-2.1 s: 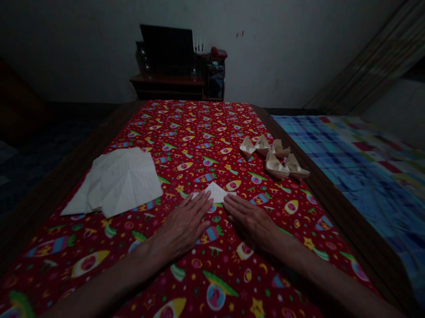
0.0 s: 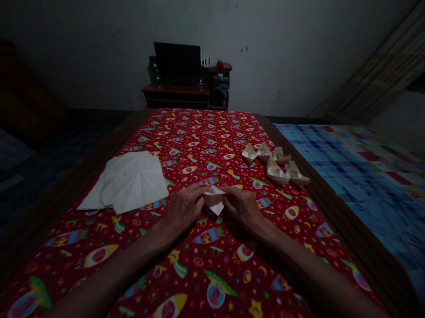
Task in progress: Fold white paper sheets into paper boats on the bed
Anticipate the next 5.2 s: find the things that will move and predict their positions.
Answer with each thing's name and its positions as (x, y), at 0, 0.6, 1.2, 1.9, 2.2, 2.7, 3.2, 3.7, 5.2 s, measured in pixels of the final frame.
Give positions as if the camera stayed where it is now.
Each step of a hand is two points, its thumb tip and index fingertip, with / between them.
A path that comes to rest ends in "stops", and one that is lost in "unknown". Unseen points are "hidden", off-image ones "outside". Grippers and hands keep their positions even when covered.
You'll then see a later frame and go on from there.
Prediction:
folded white paper boat: (214, 200) (216, 203) (216, 204) (215, 206) (215, 206) (217, 206) (217, 206) (212, 205) (212, 208)
left hand: (201, 195)/(211, 189) (213, 208)/(211, 210) (210, 212)/(212, 212) (205, 202)/(201, 206) (204, 202)/(205, 196) (215, 231)/(223, 209) (211, 233)/(217, 209) (204, 206)/(207, 206) (210, 199)/(216, 194)
right hand: (226, 196)/(219, 189) (225, 204)/(221, 202) (224, 213)/(221, 209) (226, 201)/(230, 207) (225, 201)/(229, 205) (228, 200)/(231, 204) (236, 216)/(222, 204) (221, 207)/(219, 207) (223, 206)/(219, 200)

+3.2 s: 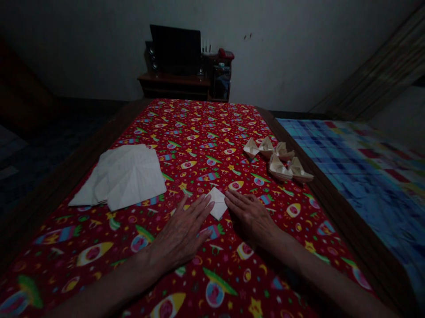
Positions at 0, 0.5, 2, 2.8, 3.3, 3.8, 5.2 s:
folded white paper boat: (216, 203) (212, 202) (212, 205) (209, 204) (210, 204) (210, 204) (204, 201)
left hand: (210, 230)/(217, 207) (203, 203)/(207, 202) (209, 196)/(216, 191) (204, 205)/(207, 206) (205, 204)/(209, 204) (203, 204)/(208, 205) (194, 204)/(189, 209)
right hand: (236, 213)/(222, 201) (221, 204)/(219, 203) (223, 203)/(219, 197) (221, 223)/(214, 209) (220, 211)/(213, 198) (218, 218)/(214, 213) (215, 202)/(220, 206)

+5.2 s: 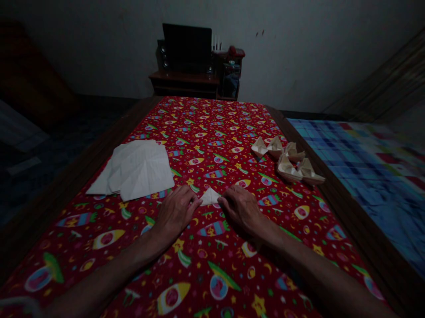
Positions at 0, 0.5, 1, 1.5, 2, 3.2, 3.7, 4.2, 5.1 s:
left hand: (200, 200)/(195, 204) (199, 197)/(197, 203) (200, 200)/(197, 202) (199, 212)/(219, 200) (183, 217)/(211, 204) (203, 201)/(209, 186) (208, 198)/(214, 190) (210, 197)/(214, 188) (204, 196)/(210, 181)
right hand: (221, 199)/(226, 203) (221, 198)/(226, 203) (221, 198)/(227, 203) (221, 198)/(226, 202) (222, 210)/(211, 203) (216, 205)/(210, 201) (218, 202)/(213, 204) (216, 200)/(212, 197) (219, 197)/(216, 199)

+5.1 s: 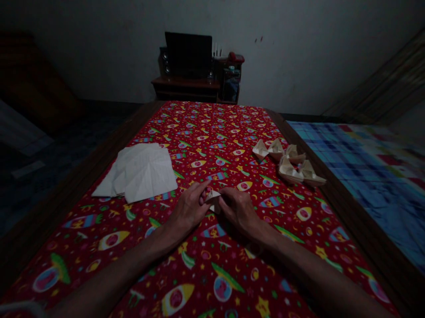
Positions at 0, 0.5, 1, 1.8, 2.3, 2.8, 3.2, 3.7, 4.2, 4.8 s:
left hand: (207, 198)/(212, 182) (203, 202)/(219, 184) (207, 211)/(216, 201) (205, 229)/(218, 215) (208, 214)/(216, 198) (203, 218)/(213, 210) (212, 210)/(213, 209) (207, 203)/(205, 208) (207, 203)/(205, 206) (210, 201)/(206, 198)
right hand: (221, 198)/(218, 201) (222, 199)/(221, 200) (225, 208)/(218, 201) (228, 217)/(216, 208) (225, 205)/(214, 197) (226, 214)/(216, 208) (224, 209)/(219, 204) (222, 201)/(224, 203) stops

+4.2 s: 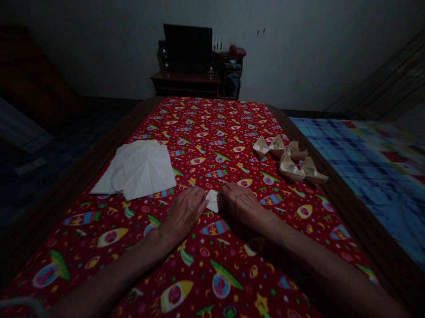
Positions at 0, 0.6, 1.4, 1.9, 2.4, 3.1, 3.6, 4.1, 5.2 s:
folded white paper boat: (212, 201) (216, 199) (207, 183) (209, 183) (210, 183) (210, 189) (210, 190) (211, 191) (212, 201)
left hand: (207, 201)/(205, 204) (210, 199)/(206, 196) (205, 195)/(206, 197) (208, 190)/(208, 191) (207, 188)/(209, 189) (205, 185)/(203, 190) (204, 183)/(203, 185) (206, 186)/(206, 185) (209, 192)/(211, 193)
right hand: (225, 198)/(223, 199) (224, 197)/(226, 200) (223, 198)/(219, 195) (215, 191)/(213, 190) (219, 189)/(218, 191) (218, 187)/(221, 190) (219, 189)/(220, 189) (221, 194)/(220, 196) (217, 194)/(216, 199)

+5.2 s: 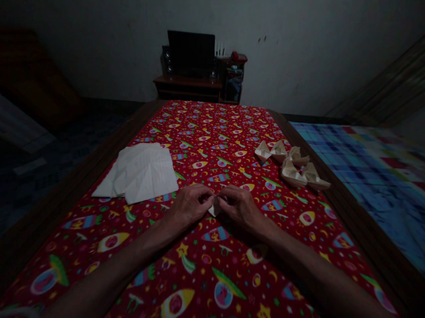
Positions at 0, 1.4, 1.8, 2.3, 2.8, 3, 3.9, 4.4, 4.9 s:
left hand: (211, 196)/(213, 198) (199, 191)/(199, 194) (204, 196)/(205, 199) (207, 201)/(210, 188) (211, 204)/(213, 201) (213, 211)/(216, 203) (210, 191)/(213, 193) (215, 203)/(222, 198) (213, 203)/(227, 197)
right hand: (219, 199)/(218, 204) (232, 192)/(229, 195) (235, 198)/(232, 199) (236, 202)/(232, 202) (232, 209)/(227, 206) (231, 211)/(225, 207) (233, 210)/(230, 211) (233, 212)/(227, 211) (228, 215)/(218, 205)

